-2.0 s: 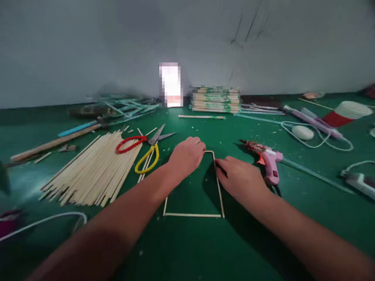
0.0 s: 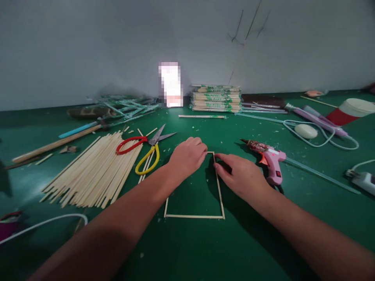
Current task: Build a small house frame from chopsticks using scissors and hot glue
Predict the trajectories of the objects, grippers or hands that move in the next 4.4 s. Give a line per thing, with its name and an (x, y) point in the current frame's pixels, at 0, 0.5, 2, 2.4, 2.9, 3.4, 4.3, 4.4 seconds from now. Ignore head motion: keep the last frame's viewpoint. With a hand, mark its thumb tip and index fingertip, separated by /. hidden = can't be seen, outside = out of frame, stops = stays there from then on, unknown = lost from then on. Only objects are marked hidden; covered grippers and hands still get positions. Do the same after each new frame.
pink hot glue gun: (270, 156) hidden (282, 231) (287, 240) (284, 238) (284, 236) (286, 238) (286, 239)
left hand: (206, 152)/(204, 153) (213, 167)/(209, 166) (204, 218)/(208, 220) (206, 217)/(207, 220) stops

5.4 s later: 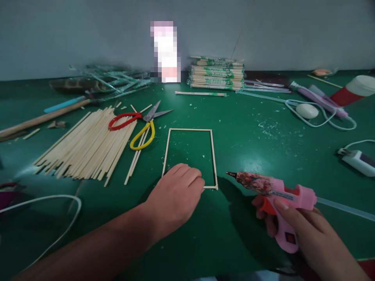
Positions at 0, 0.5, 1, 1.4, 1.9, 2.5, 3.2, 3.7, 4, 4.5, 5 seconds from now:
pink hot glue gun: (278, 194) (277, 176) (269, 175) (269, 174) (269, 174) (269, 174) (269, 174) (264, 172) (281, 148) (292, 145) (292, 145)
wooden chopstick: (138, 151) (138, 151) (138, 151) (138, 151) (138, 151) (138, 151) (138, 151) (138, 151) (138, 151) (128, 151) (111, 175)
left hand: (198, 187)/(202, 189) (197, 188)/(201, 189) (198, 188)/(201, 190) (201, 188)/(202, 189) (197, 188)/(201, 191) (197, 189)/(200, 191) (202, 191)/(202, 192) (178, 167)/(175, 169) (126, 160)/(121, 168) (114, 168)/(114, 169) (99, 187)/(97, 193)
right hand: (270, 195)/(259, 205) (274, 178)/(276, 204) (273, 176)/(289, 200) (237, 196)/(226, 192) (233, 200)/(219, 192) (234, 200)/(218, 192) (242, 204)/(226, 194) (270, 188)/(277, 169) (283, 157)/(291, 149) (217, 148)/(216, 130) (212, 156)/(205, 145)

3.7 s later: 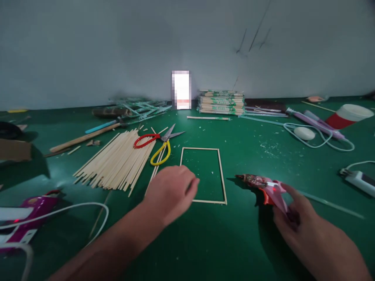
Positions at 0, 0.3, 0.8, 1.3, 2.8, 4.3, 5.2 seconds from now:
pink hot glue gun: (270, 188) (282, 166) stops
scissors with red and yellow handles: (162, 140) (162, 140) (162, 140) (162, 140) (161, 143) (160, 147) (186, 170)
wooden chopstick: (158, 163) (158, 163) (149, 165) (139, 184) (213, 139) (218, 141) (203, 153)
left hand: (193, 179)/(190, 182) (151, 173)/(146, 179) (140, 179)/(139, 180) (133, 194)/(130, 199) (166, 146)/(165, 143) (161, 158)/(161, 135) (178, 181)/(191, 157)
right hand: (276, 203)/(282, 186) (285, 175)/(293, 167) (225, 165)/(224, 149) (221, 171)/(215, 162) (214, 147)/(214, 159) (218, 147)/(219, 162) (210, 161)/(213, 172)

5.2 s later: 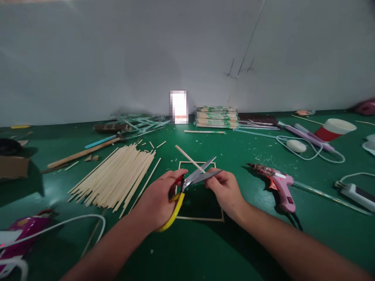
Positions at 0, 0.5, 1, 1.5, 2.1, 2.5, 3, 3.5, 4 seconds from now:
left hand: (175, 198)/(188, 173) (177, 199)/(189, 174) (181, 198)/(187, 174) (180, 195)/(185, 187) (180, 197)/(186, 186) (179, 197)/(186, 181) (180, 198)/(187, 183) (180, 197)/(186, 185) (179, 197)/(186, 180)
right hand: (206, 178)/(209, 188) (206, 179)/(210, 189) (204, 177)/(203, 187) (201, 176)/(202, 175) stops

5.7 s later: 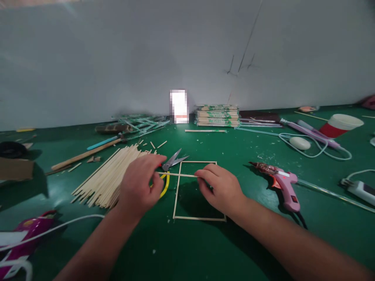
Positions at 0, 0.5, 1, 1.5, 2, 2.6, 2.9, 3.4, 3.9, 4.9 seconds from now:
wooden chopstick: (187, 176) (196, 177) (208, 170) (200, 182) (189, 193) (195, 185) (193, 187) (194, 186) (205, 187) (203, 188)
short chopstick piece: hidden (184, 178) (167, 164) (172, 166) (173, 173) (187, 184) (191, 186) (191, 186) (160, 160) (166, 151)
left hand: (161, 174)/(167, 160) (184, 182)/(176, 189) (168, 165)/(169, 160) (171, 168)/(174, 161) (175, 172)/(175, 159) (190, 186)/(192, 181) (191, 192)/(194, 193) (191, 192)/(193, 195) (163, 160)/(161, 152) (141, 186)/(146, 183)
right hand: (200, 178)/(195, 175) (196, 179)/(196, 179) (209, 160)/(204, 160) (204, 170)/(199, 172) (194, 182)/(189, 184) (198, 177)/(195, 175) (195, 187)/(190, 185) (196, 188)/(193, 187) (201, 180)/(199, 178) (199, 180)/(197, 178)

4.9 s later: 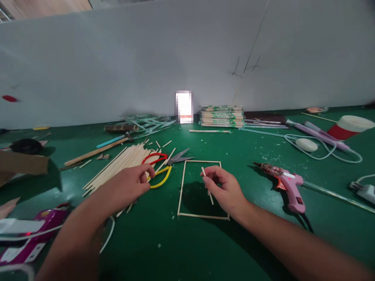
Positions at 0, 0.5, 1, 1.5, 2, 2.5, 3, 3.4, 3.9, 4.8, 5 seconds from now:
wooden chopstick: (207, 186) (207, 176) (207, 176) (202, 186) (197, 188) (196, 190) (196, 189) (195, 188) (195, 189) (194, 185) (196, 185)
wooden chopstick: (154, 176) (170, 180) (167, 167) (182, 173) (188, 172) (190, 173) (188, 171) (188, 171) (189, 171) (191, 168) (192, 167)
left hand: (148, 182)/(152, 180) (166, 174)/(168, 168) (164, 160)/(168, 165) (184, 167)/(185, 174) (191, 177)/(194, 177) (194, 179)/(196, 178) (195, 183)/(195, 180) (194, 183)/(193, 180) (194, 183)/(194, 182) unknown
right hand: (204, 178)/(202, 176) (211, 167)/(207, 166) (210, 168)/(207, 167) (200, 179)/(198, 175) (198, 185)/(194, 184) (198, 186)/(193, 186) (195, 191)/(191, 190) (195, 191)/(190, 191) stops

